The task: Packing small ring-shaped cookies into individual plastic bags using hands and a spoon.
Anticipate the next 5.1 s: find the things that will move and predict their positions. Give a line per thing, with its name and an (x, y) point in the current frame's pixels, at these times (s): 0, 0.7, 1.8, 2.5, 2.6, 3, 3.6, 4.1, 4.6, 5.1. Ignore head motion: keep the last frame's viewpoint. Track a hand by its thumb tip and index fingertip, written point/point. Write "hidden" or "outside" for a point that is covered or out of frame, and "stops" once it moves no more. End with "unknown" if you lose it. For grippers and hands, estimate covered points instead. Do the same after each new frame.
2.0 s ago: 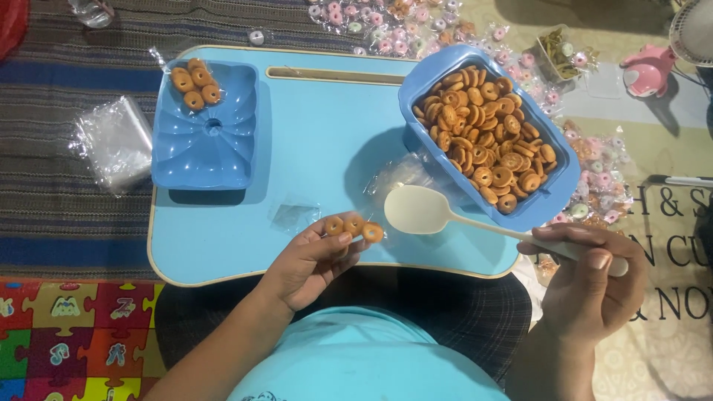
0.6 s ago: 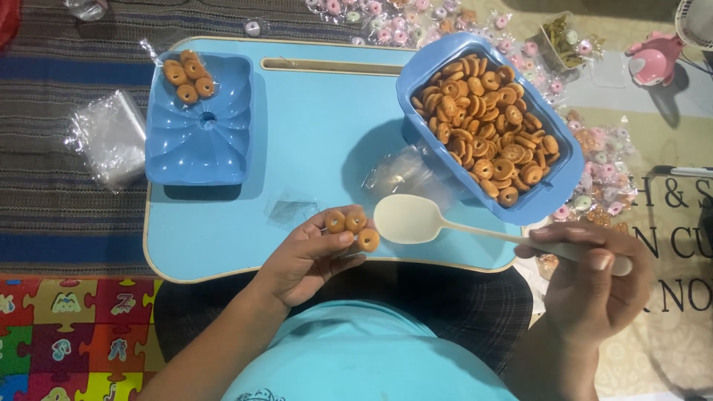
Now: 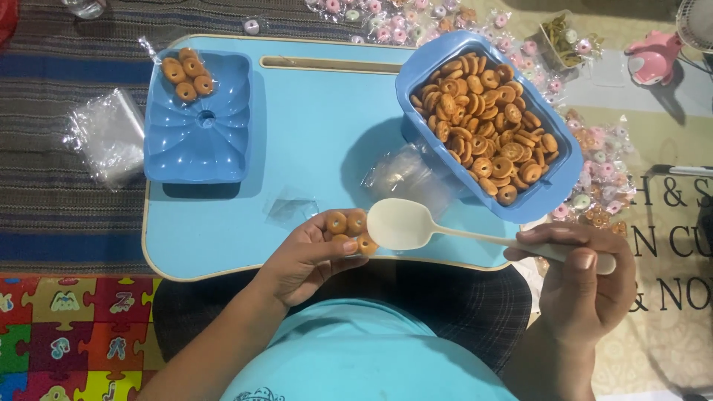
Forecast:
cream plastic spoon: (455, 233) (453, 243) (457, 238) (533, 150) (509, 143) (502, 145) stops
clear plastic bag of ring cookies: (350, 232) (350, 237) (350, 237) (339, 219) (332, 215) (334, 217) (366, 252) (324, 209) (180, 95) (187, 87)
left hand: (355, 246)/(359, 216) (359, 253)/(363, 222) (359, 243)/(363, 225) (336, 219)/(340, 207) (333, 215)/(337, 201) (341, 221)/(343, 205) (378, 281)/(369, 241) (327, 210)/(322, 204) (168, 88)/(162, 83) (171, 73)/(165, 65)
right hand: (584, 252)/(561, 237) (580, 260)/(558, 242) (583, 245)/(558, 234) (608, 198)/(607, 199) (572, 192)/(569, 192) (585, 250)/(611, 249) (391, 260)/(390, 248) (389, 263)/(389, 244) (394, 266)/(389, 251) (391, 266)/(386, 253)

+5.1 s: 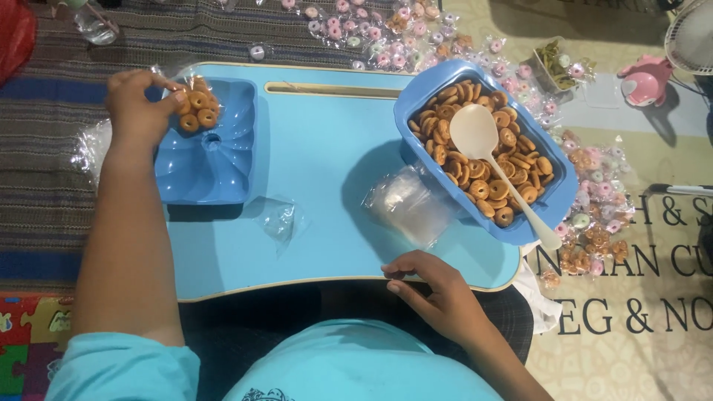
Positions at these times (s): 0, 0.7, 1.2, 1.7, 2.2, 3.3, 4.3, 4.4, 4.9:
cream plastic spoon: (497, 168) (497, 168) (497, 168) (497, 168) (497, 168) (497, 168) (545, 187) (554, 189) (592, 193)
small clear plastic bag: (280, 221) (280, 221) (280, 221) (280, 221) (355, 260) (395, 280) (380, 270) (379, 268) (373, 264)
left hand: (179, 97)/(174, 90) (175, 94)/(165, 82) (154, 90)/(123, 66) (263, 204)/(288, 174) (338, 252)/(341, 248) (385, 288)/(382, 277) (365, 267)/(358, 270) (364, 267)/(357, 268) (360, 262)/(353, 263)
right hand: (391, 285)/(386, 272) (392, 282)/(383, 271) (392, 282)/(383, 271) (383, 287)/(372, 277) (375, 291)/(392, 242) (404, 269)/(399, 266) (632, 235)/(649, 217) (663, 252)/(649, 237) (684, 258)/(671, 245)

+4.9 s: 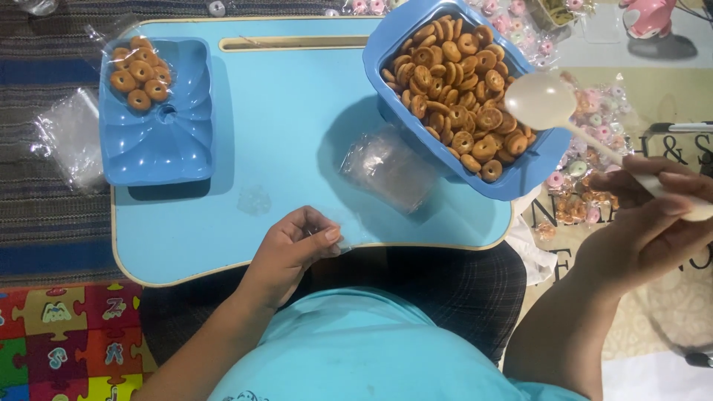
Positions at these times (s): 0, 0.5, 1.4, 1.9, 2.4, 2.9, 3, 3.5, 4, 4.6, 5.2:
cream plastic spoon: (583, 135) (572, 94) (585, 71) (529, 89) (555, 105) (564, 105) (569, 110) (505, 176) (443, 213) (433, 225) (436, 228)
ring-shaped cookie: hidden hidden hidden hidden hidden (493, 76) (495, 77) (417, 169) (362, 219) (348, 222) (335, 223)
left hand: (336, 232)/(330, 234) (333, 227)/(325, 229) (332, 225)/(325, 227) (332, 224)/(326, 225) (330, 224)/(323, 226) (331, 224)/(325, 226) (329, 224)/(319, 226) (330, 220)/(324, 222) (331, 227)/(330, 226) (343, 232)/(354, 218) (338, 230)/(345, 224)
right hand: (684, 199)/(670, 186) (658, 169)/(639, 145) (691, 137)/(671, 120) (616, 123)/(599, 116) (661, 140)/(642, 134) (675, 153)/(647, 141) (680, 159)/(658, 144) (671, 212)/(638, 191) (577, 234)/(558, 218) (561, 304)/(538, 270) (548, 289)/(518, 256)

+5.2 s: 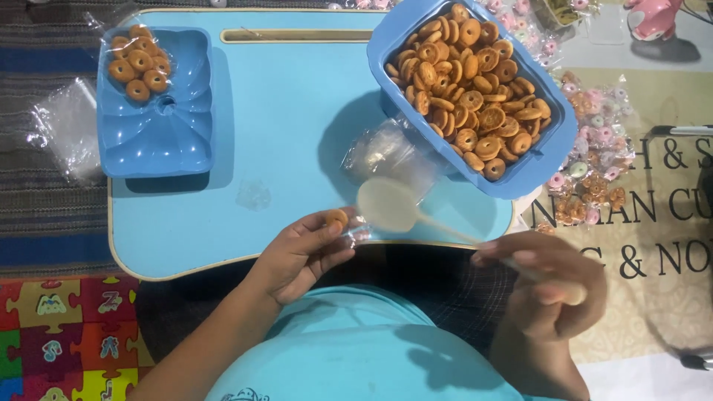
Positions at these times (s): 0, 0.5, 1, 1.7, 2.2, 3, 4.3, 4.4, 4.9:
cream plastic spoon: (440, 227) (586, 196) (559, 179) (569, 170) (485, 203) (438, 227) (418, 230) (418, 230) (427, 212)
small clear plastic bag: (348, 227) (327, 210) (330, 209) (332, 215) (342, 219) (343, 224) (326, 236) (327, 236) (322, 225)
ring-shaped cookie: (336, 219) (313, 201) (314, 201) (315, 203) (327, 208) (336, 213) (320, 228) (321, 228) (308, 214)
ring-shaped cookie: hidden hidden (484, 132) (493, 131) (396, 181) (351, 229) (329, 252) (330, 252) (319, 236)
left hand: (339, 227)/(346, 221) (316, 205)/(321, 200) (317, 211)/(324, 196) (315, 212)/(325, 199) (325, 220)/(337, 204) (331, 227)/(344, 208) (340, 239)/(339, 234) (339, 238)/(349, 220) (321, 215)/(336, 204)
right hand: (553, 292)/(523, 257) outside/(679, 242) (675, 240)/(661, 211) outside/(682, 198) (648, 244)/(605, 217) (564, 279)/(542, 268) (552, 231)/(513, 221) (549, 231)/(511, 221) (562, 226)/(524, 202)

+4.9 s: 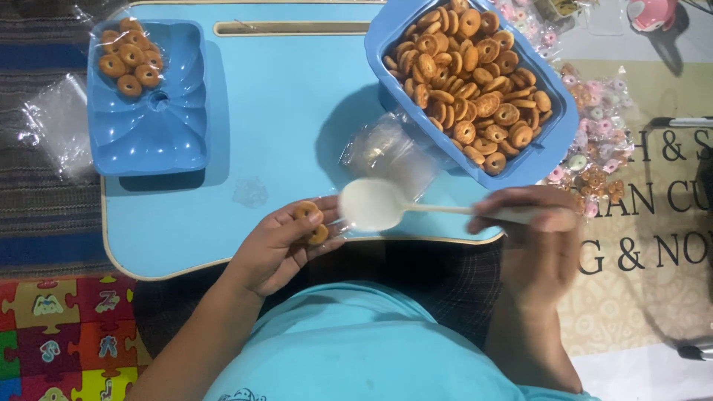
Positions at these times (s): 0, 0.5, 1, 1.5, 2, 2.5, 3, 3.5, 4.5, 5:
cream plastic spoon: (427, 208) (577, 157) (560, 161) (550, 208) (539, 186) (550, 176) (486, 213) (442, 224) (580, 153) (558, 140)
small clear plastic bag: (320, 223) (315, 214) (316, 214) (315, 215) (316, 216) (314, 216) (323, 220) (337, 229) (323, 217) (323, 215)
ring-shaped cookie: (305, 212) (295, 205) (296, 205) (295, 206) (295, 207) (296, 206) (308, 211) (320, 219) (307, 213) (308, 210)
ring-shaped cookie: hidden hidden hidden hidden (470, 132) (478, 131) (399, 181) (345, 227) (327, 205) (327, 202)
left hand: (318, 213)/(334, 201) (309, 207)/(328, 198) (309, 209)/(319, 209) (309, 210)/(319, 209) (309, 210)/(326, 199) (308, 210)/(326, 202) (317, 213)/(336, 209) (329, 221)/(351, 212) (322, 216)/(336, 206) (321, 213)/(335, 205)
right hand: (564, 222)/(525, 198) (709, 247)/(685, 206) (711, 249)/(688, 208) outside/(690, 241) (642, 226)/(634, 218) (697, 230)/(656, 210) (644, 258)/(604, 240) (562, 287)/(531, 259) (700, 255)/(691, 217) (659, 242)/(655, 206)

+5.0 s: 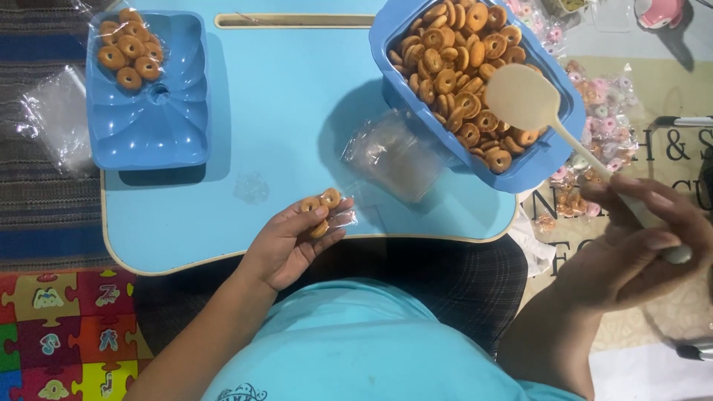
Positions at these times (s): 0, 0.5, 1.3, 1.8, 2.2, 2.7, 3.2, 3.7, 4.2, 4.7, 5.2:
cream plastic spoon: (568, 138) (556, 134) (540, 132) (553, 141) (477, 180) (437, 184) (419, 201) stops
small clear plastic bag: (325, 212) (328, 213) (330, 213) (326, 204) (321, 193) (324, 194) stops
ring-shaped cookie: (311, 206) (314, 207) (315, 208) (306, 199) (304, 187) (307, 188) stops
ring-shaped cookie: (319, 228) (322, 230) (322, 230) (318, 221) (315, 206) stops
ring-shaped cookie: hidden hidden (458, 122) (479, 121) (390, 173) (364, 180) (346, 195) (348, 199) stops
left hand: (324, 209)/(338, 202) (328, 211)/(339, 201) (329, 211)/(340, 202) (322, 208)/(333, 183) (316, 200)/(331, 173) (318, 203)/(335, 173) (320, 205)/(336, 174) (321, 206)/(337, 174) (330, 210)/(336, 184) stops
right hand: (671, 244)/(667, 207) (660, 238)/(656, 204) (666, 176)/(653, 163) (687, 183)/(653, 169) (617, 212)/(596, 196) (551, 211)/(533, 195) (513, 257)/(496, 231) (531, 236)/(514, 213) (526, 240)/(509, 217) (528, 238)/(514, 216) (537, 230)/(520, 209)

